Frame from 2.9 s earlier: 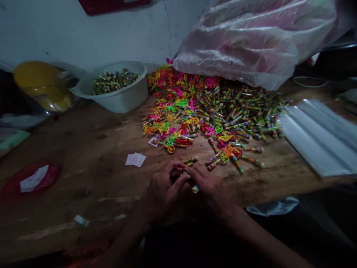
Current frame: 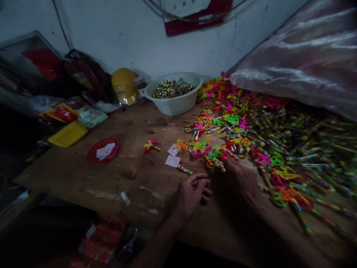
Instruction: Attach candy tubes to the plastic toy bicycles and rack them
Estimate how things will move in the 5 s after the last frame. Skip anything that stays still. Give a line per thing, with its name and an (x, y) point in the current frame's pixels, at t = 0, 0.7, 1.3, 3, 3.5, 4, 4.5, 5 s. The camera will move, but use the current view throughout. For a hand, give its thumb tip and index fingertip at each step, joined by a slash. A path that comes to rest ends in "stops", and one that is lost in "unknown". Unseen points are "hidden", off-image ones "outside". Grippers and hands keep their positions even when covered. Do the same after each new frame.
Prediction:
bunch of candy tubes: (224, 165) (213, 145) (233, 149) (260, 246) (259, 255) (258, 234) (258, 219) (236, 195)
orange toy bicycle with yellow wheels: (182, 145) (182, 145) hidden (232, 206) (232, 217) (149, 151) (146, 147) (146, 147)
green toy bicycle with an orange wheel: hidden hidden (218, 150) (210, 183) stops
left hand: (208, 178)/(207, 176) (158, 144)/(156, 144) (179, 151)/(184, 145) (229, 208)/(238, 215) (236, 224)/(237, 224) (151, 153)/(148, 153) (198, 149)/(203, 143) (210, 157)/(212, 153)
right hand: (226, 170)/(223, 168) (219, 149)/(211, 142) (225, 153)/(228, 161) (246, 223)/(237, 213) (252, 239)/(238, 237) unknown

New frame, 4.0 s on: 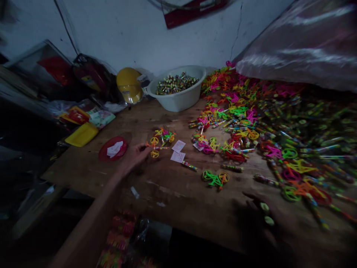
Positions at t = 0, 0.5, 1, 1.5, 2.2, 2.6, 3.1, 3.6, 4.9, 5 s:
bunch of candy tubes: (267, 229) (267, 214) (243, 189) (250, 190) (273, 198) (279, 208) (278, 215) (292, 225) (261, 197) (258, 195)
yellow toy bicycle with green and pink wheels: hidden hidden (209, 156) (224, 184) (229, 179) (232, 187) (231, 190) (237, 198) (143, 143) (143, 143)
left hand: (156, 149)/(153, 150) (202, 144)/(207, 137) (214, 151)/(216, 147) (239, 195)/(241, 191) (230, 179)/(231, 181) (233, 186)/(235, 189) (232, 186)/(234, 191) (236, 194)/(239, 197) (195, 145)/(196, 143) (200, 145)/(202, 142)

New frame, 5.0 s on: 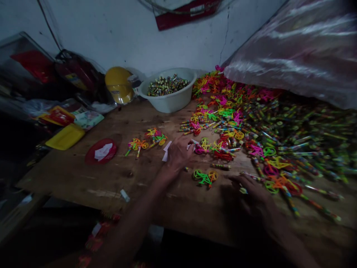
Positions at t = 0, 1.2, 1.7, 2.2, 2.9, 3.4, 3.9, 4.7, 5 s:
bunch of candy tubes: (243, 190) (230, 190) (256, 179) (247, 175) (236, 170) (232, 178) (244, 182) (269, 190) (237, 183)
yellow toy bicycle with green and red wheels: (212, 147) (212, 147) (212, 147) (214, 151) (216, 158) (202, 153) (142, 137) hidden hidden
red and pink toy bicycle: (223, 156) (223, 156) (223, 156) (223, 156) (226, 157) (222, 160) (222, 160) (215, 154) (217, 162)
candy tube: (220, 166) (224, 180) hidden hidden hidden hidden hidden hidden hidden
candy tube: hidden (174, 143) (245, 166) hidden hidden hidden hidden hidden hidden
left hand: (191, 145)/(193, 143) (176, 145)/(174, 148) (248, 171)/(243, 170) (224, 157)/(226, 145) (216, 161)/(222, 148) (209, 159)/(211, 159) (149, 137)/(143, 130) (221, 159)/(222, 155) (218, 168)/(219, 166)
right hand: (238, 189)/(229, 178) (243, 191)/(230, 182) (247, 178)/(239, 173) unknown

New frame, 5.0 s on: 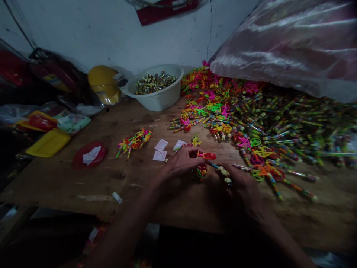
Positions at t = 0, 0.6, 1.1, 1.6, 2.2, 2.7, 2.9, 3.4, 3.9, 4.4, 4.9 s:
bunch of candy tubes: (224, 174) (210, 176) (212, 182) (214, 181) (215, 179) (223, 177) (228, 175) (227, 179) (242, 183) (303, 194) (277, 187)
red and pink toy bicycle: (205, 156) (192, 155) (164, 152) (143, 149) stops
candy tube: (180, 147) (180, 147) (180, 147) (180, 147) (180, 147) (180, 147) (180, 148) (180, 148) (223, 171) hidden hidden
left hand: (206, 162)/(206, 160) (193, 161)/(194, 162) (140, 136)/(135, 127) (181, 129)/(180, 129) (179, 141)/(179, 139) (207, 169)/(212, 166) (187, 151)/(189, 144) (182, 148)/(184, 145) (229, 177)/(228, 171) (224, 149)/(224, 146) (261, 176)/(258, 167)
right hand: (221, 177)/(215, 167) (201, 176)/(198, 179) (210, 187)/(204, 176) (208, 183)/(204, 176) (209, 181)/(206, 171) (214, 180)/(210, 173) (220, 176)/(219, 179) (218, 178)/(215, 173) (235, 185)/(229, 176) (285, 189)/(285, 182) (280, 196)/(273, 184)

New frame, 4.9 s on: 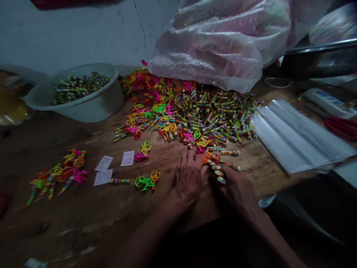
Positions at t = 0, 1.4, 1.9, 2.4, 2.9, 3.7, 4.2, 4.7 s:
bunch of candy tubes: (218, 172) (185, 146) (203, 156) (197, 167) (169, 157) (180, 159) (187, 156) (189, 171)
pink toy bicycle with red wheels: (133, 131) (133, 131) (133, 131) (133, 131) hidden hidden hidden (143, 129)
left hand: (205, 167)/(202, 159) (78, 152)/(67, 139) (128, 139)/(125, 126) (122, 138)/(123, 134) (157, 156)/(154, 148) (166, 154)/(174, 142) (168, 150)/(168, 140) (143, 131)/(144, 129)
right hand: (220, 178)/(215, 170) (190, 146)/(184, 139) (202, 159)/(196, 148) (189, 172)/(187, 161) (158, 159)/(159, 156) (168, 163)/(166, 157) (177, 163)/(176, 163) (183, 179)/(182, 168)

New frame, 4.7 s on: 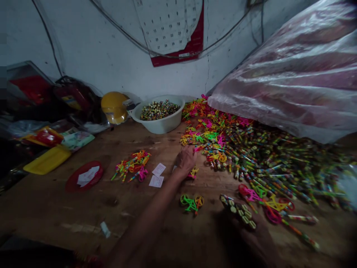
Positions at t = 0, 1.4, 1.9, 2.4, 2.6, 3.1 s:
bunch of candy tubes: (240, 211) (254, 223) (253, 243) (260, 255) (265, 248) (261, 247)
pink toy bicycle with red wheels: (196, 150) (227, 208) (226, 219) (228, 226) (228, 232) (228, 242)
left hand: (196, 152)/(197, 151) (228, 209)/(224, 206) (229, 217)/(227, 216) (230, 226)/(231, 222) (232, 232)/(231, 227) (238, 244)/(226, 241)
right hand: (233, 218)/(230, 204) (242, 227)/(236, 212) (249, 244)/(234, 218) (248, 243)/(233, 227) (257, 256)/(241, 232) (255, 263)/(241, 243)

